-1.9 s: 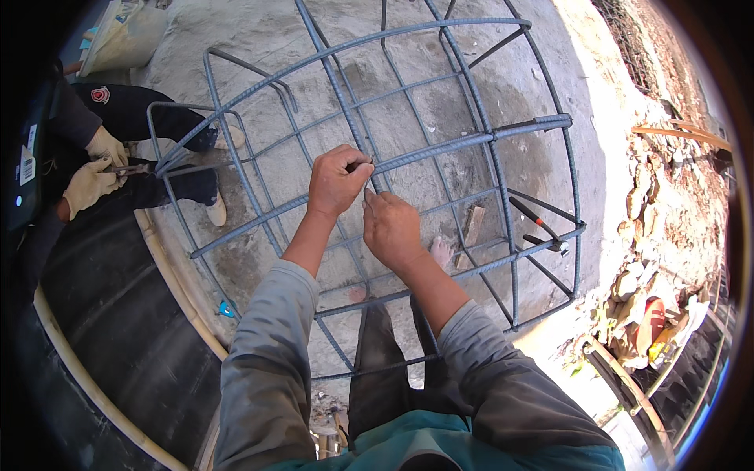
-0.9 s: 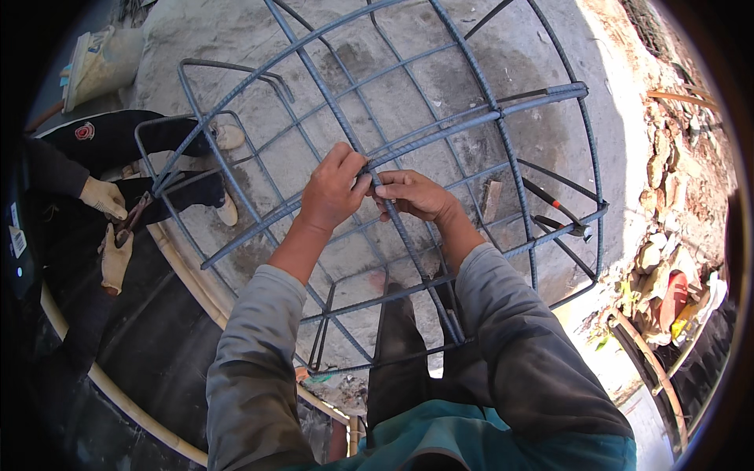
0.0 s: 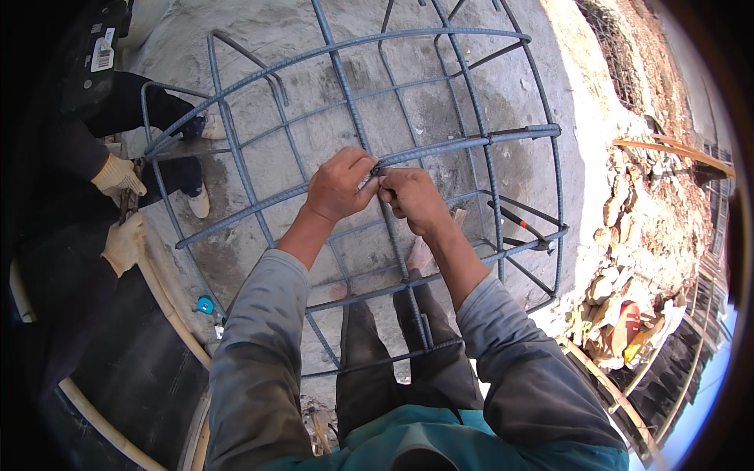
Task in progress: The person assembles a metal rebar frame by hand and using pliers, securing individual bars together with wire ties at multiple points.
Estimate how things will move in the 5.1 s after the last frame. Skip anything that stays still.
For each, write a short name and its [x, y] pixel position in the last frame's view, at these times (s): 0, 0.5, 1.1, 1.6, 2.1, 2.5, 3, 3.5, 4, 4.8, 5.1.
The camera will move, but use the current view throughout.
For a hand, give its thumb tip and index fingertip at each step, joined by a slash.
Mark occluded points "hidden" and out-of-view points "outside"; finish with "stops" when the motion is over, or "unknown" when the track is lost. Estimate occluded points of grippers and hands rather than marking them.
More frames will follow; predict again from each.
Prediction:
pliers with black and orange handles: [523, 230] [523, 230] [523, 230] [523, 230] [523, 230] [523, 230] [523, 230] [531, 232] [535, 233] [440, 180] [436, 164]
left hand: [375, 179]/[375, 162] [376, 168]/[374, 156] [378, 162]/[371, 154] [366, 143]/[362, 119] [362, 139]/[358, 108] [358, 135]/[352, 104] [350, 131]/[340, 105] [331, 135]/[325, 108] [394, 262]/[388, 242] [413, 188]/[431, 198] [411, 174]/[431, 181]
right hand: [387, 175]/[383, 192] [389, 154]/[385, 147] [394, 168]/[394, 162] [376, 161]/[395, 171] [398, 164]/[389, 152] [391, 157]/[401, 170] [388, 170]/[383, 157] [541, 240]/[553, 228] [537, 252]/[538, 253] [483, 180]/[492, 175] [472, 158]/[485, 152]

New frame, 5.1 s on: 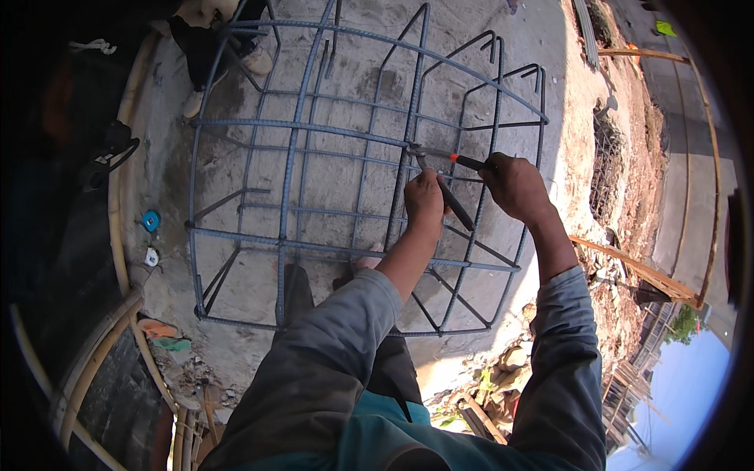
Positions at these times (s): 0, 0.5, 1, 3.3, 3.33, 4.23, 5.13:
pliers with black and orange handles: [450, 170] [456, 161] [460, 159] [477, 183] [478, 188] [467, 208] [427, 221]
left hand: [430, 167]/[442, 179] [443, 159]/[455, 171] [445, 153]/[459, 163] [468, 186]/[478, 180] [469, 187]/[479, 182] [449, 211]/[464, 199] [418, 216]/[433, 215]
right hand: [484, 173]/[493, 173] [489, 162]/[495, 160] [498, 187]/[503, 177] [491, 201]/[491, 182] [494, 202]/[492, 184] [463, 226]/[485, 204] [450, 230]/[434, 238]

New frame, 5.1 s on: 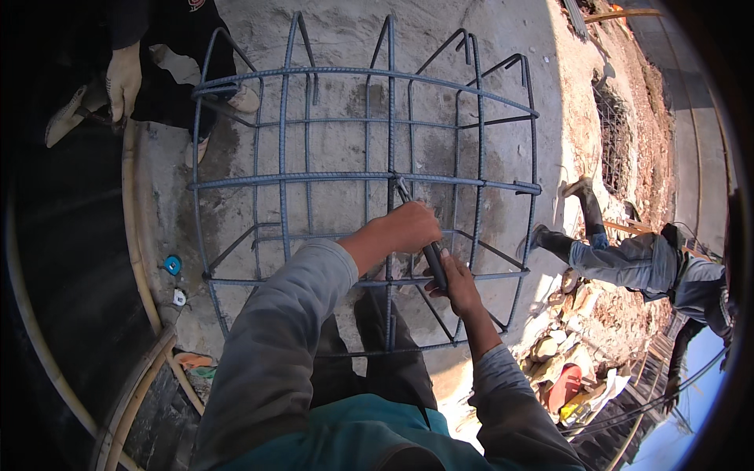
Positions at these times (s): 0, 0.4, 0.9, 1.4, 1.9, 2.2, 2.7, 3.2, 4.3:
pliers with black and orange handles: [426, 241] [415, 223] [436, 215] [426, 226] [407, 224] [479, 299] [559, 302] [480, 269] [497, 266]
left hand: [417, 238]/[432, 235] [402, 222]/[387, 207] [418, 212]/[391, 205] [439, 227]/[428, 232] [325, 282]/[323, 274] [298, 328]/[296, 318] [247, 374]/[246, 371] [297, 414]/[295, 410] [486, 352]/[480, 348]
right hand: [448, 250]/[435, 257] [420, 261]/[413, 255] [446, 247]/[448, 262] [420, 279]/[421, 265] [403, 269]/[404, 262] [443, 310]/[450, 299] [522, 294]/[525, 294] [463, 285]/[465, 278] [543, 347]/[540, 346]

